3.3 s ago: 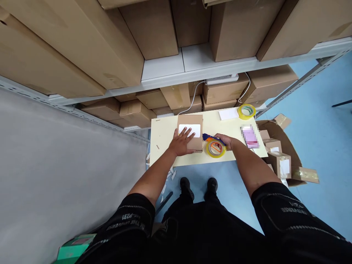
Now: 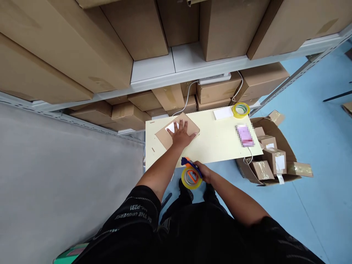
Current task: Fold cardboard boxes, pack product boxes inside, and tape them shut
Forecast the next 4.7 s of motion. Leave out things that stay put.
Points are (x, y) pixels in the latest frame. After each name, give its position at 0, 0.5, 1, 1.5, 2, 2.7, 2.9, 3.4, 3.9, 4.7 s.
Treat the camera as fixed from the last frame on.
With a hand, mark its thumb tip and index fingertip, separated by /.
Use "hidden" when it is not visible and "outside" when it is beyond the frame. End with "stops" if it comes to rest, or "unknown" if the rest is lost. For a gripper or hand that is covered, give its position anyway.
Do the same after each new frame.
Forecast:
small cardboard box with white labels: (177, 133) (176, 132) (179, 134) (175, 131) (175, 132) (175, 132) (175, 132) (175, 132) (174, 135) (174, 140)
orange and blue tape dispenser: (191, 174) (190, 166) (191, 165) (207, 146) (218, 159) (187, 165) (185, 160) (176, 179) (225, 145) (228, 144)
left hand: (195, 134)/(187, 120) (195, 129)/(184, 120) (163, 152)/(170, 132) (187, 147)/(180, 135) (188, 147)/(185, 131) (188, 146)/(185, 131) (188, 147)/(186, 131) (186, 144)/(185, 131) (186, 142)/(185, 131) (158, 139)/(154, 131)
right hand: (194, 163)/(190, 168) (191, 155)/(189, 160) (191, 155)/(189, 159) (205, 138)/(205, 142) (218, 151)/(217, 156) (185, 155)/(187, 163) (184, 156)/(189, 161) (171, 173)/(178, 178) (224, 149)/(227, 149) (200, 167)/(201, 160)

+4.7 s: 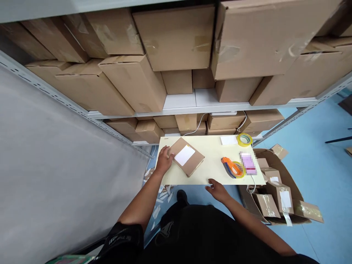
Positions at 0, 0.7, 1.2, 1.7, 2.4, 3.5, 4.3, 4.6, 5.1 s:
small cardboard box with white labels: (186, 156) (193, 161) (194, 159) (194, 154) (190, 152) (191, 151) stops
white adhesive label: (229, 140) (229, 140) (229, 140) (229, 140) (229, 140) (229, 140) (222, 139) (215, 141) (212, 142)
left hand: (173, 153)/(170, 146) (172, 167)/(173, 165) (178, 143)/(180, 151) (178, 155)/(177, 152) (177, 143)/(176, 144) (197, 141)/(197, 140) (217, 134)/(213, 136) (211, 134)/(208, 136) (208, 139)/(205, 138)
right hand: (206, 186)/(207, 180) (201, 168)/(201, 168) (204, 145)/(204, 152) (204, 157)/(207, 157) (234, 143)/(235, 146) (231, 139)/(232, 140) (218, 141)/(217, 143) (221, 143)/(217, 139) (219, 142)/(214, 137)

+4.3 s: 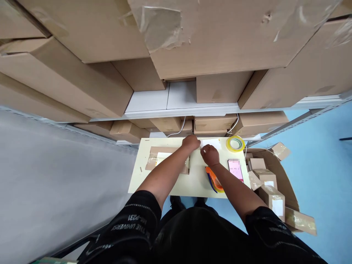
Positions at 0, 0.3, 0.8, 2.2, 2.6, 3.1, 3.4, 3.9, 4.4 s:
white adhesive label: (210, 144) (202, 145) (199, 146) (193, 146) (181, 138) (173, 154) (163, 164) (159, 180) (155, 171)
left hand: (201, 142)/(197, 143) (194, 141)/(192, 141) (191, 146)/(189, 144) (188, 141)/(187, 143) (168, 148)/(170, 151) (150, 183)/(156, 181) (118, 180)/(133, 175) (115, 189)/(122, 186) (115, 205)/(126, 196)
right hand: (202, 150)/(201, 151) (207, 151)/(203, 144) (205, 148)/(201, 141) (208, 149)/(204, 140) (198, 145)/(197, 143) (167, 159)/(174, 154) (144, 177)/(157, 169) (137, 195)/(151, 183) (129, 201)/(137, 188)

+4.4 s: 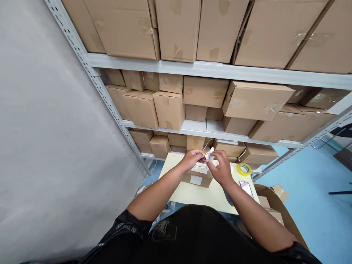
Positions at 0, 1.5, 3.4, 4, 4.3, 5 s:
white adhesive label: (210, 155) (207, 157) (200, 156) (204, 154) (205, 155) (199, 165)
left hand: (207, 155)/(205, 157) (207, 156)/(205, 159) (166, 159)/(163, 160) (200, 156)/(198, 158) (199, 155)/(197, 159) (190, 165)/(189, 166)
right hand: (208, 158)/(209, 155) (207, 162)/(204, 158) (203, 154)/(204, 155) (206, 159)/(205, 160) (209, 160)/(208, 163) (207, 167)/(207, 170)

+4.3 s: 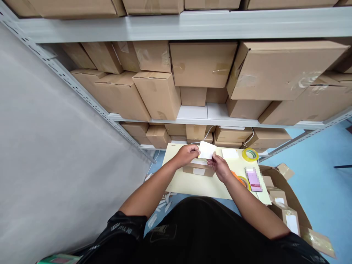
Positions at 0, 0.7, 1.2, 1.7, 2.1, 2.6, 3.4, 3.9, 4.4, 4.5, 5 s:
small cardboard box with white labels: (199, 166) (199, 166) (199, 166) (200, 161) (200, 161) (205, 148) (298, 166) (328, 196) (275, 183) stops
white adhesive label: (207, 150) (200, 157) (200, 158) (200, 159) (200, 158) (205, 146) (345, 176) outside (324, 178) stops
left hand: (200, 152)/(198, 156) (191, 158)/(190, 159) (191, 158)/(193, 156) (186, 159)/(186, 151) (184, 161)/(186, 157) (186, 147)/(188, 141) (286, 155)/(284, 147) (319, 174)/(322, 171) (306, 172)/(301, 174) (300, 168)/(296, 171) (270, 164)/(265, 166)
right hand: (211, 155)/(211, 157) (210, 159)/(210, 161) (209, 160)/(208, 158) (216, 160)/(216, 155) (216, 165)/(214, 163) (224, 158)/(222, 154) (344, 199)/(334, 190) outside (329, 245)/(320, 241) (319, 242)/(310, 238) (288, 205)/(282, 203)

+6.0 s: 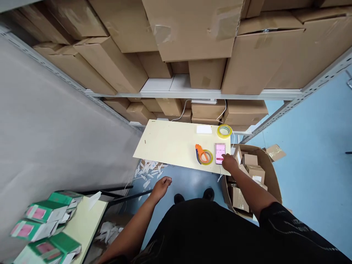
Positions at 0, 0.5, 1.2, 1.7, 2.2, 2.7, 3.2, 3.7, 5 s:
stack of flat green product boxes: (27, 257) (27, 257) (27, 257) (27, 257) outside (34, 263) outside outside (44, 227)
left hand: (171, 179)/(172, 181) (156, 183)/(160, 184) (78, 236)/(84, 230) outside outside outside outside outside (24, 250)/(37, 238)
right hand: (226, 161)/(222, 156) (202, 172)/(200, 167) (120, 188)/(122, 182) (72, 210)/(75, 208) (54, 249)/(60, 242) outside/(50, 260) outside outside (33, 234)/(50, 222)

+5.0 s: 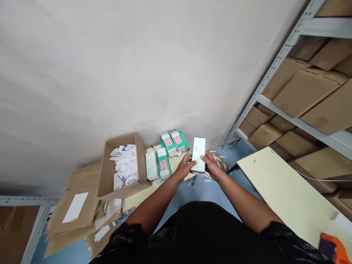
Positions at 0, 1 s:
stack of flat green product boxes: (199, 154) (289, 172)
left hand: (197, 161)/(194, 157) (287, 176)/(279, 169)
right hand: (202, 156)/(201, 154) (293, 176)/(286, 176)

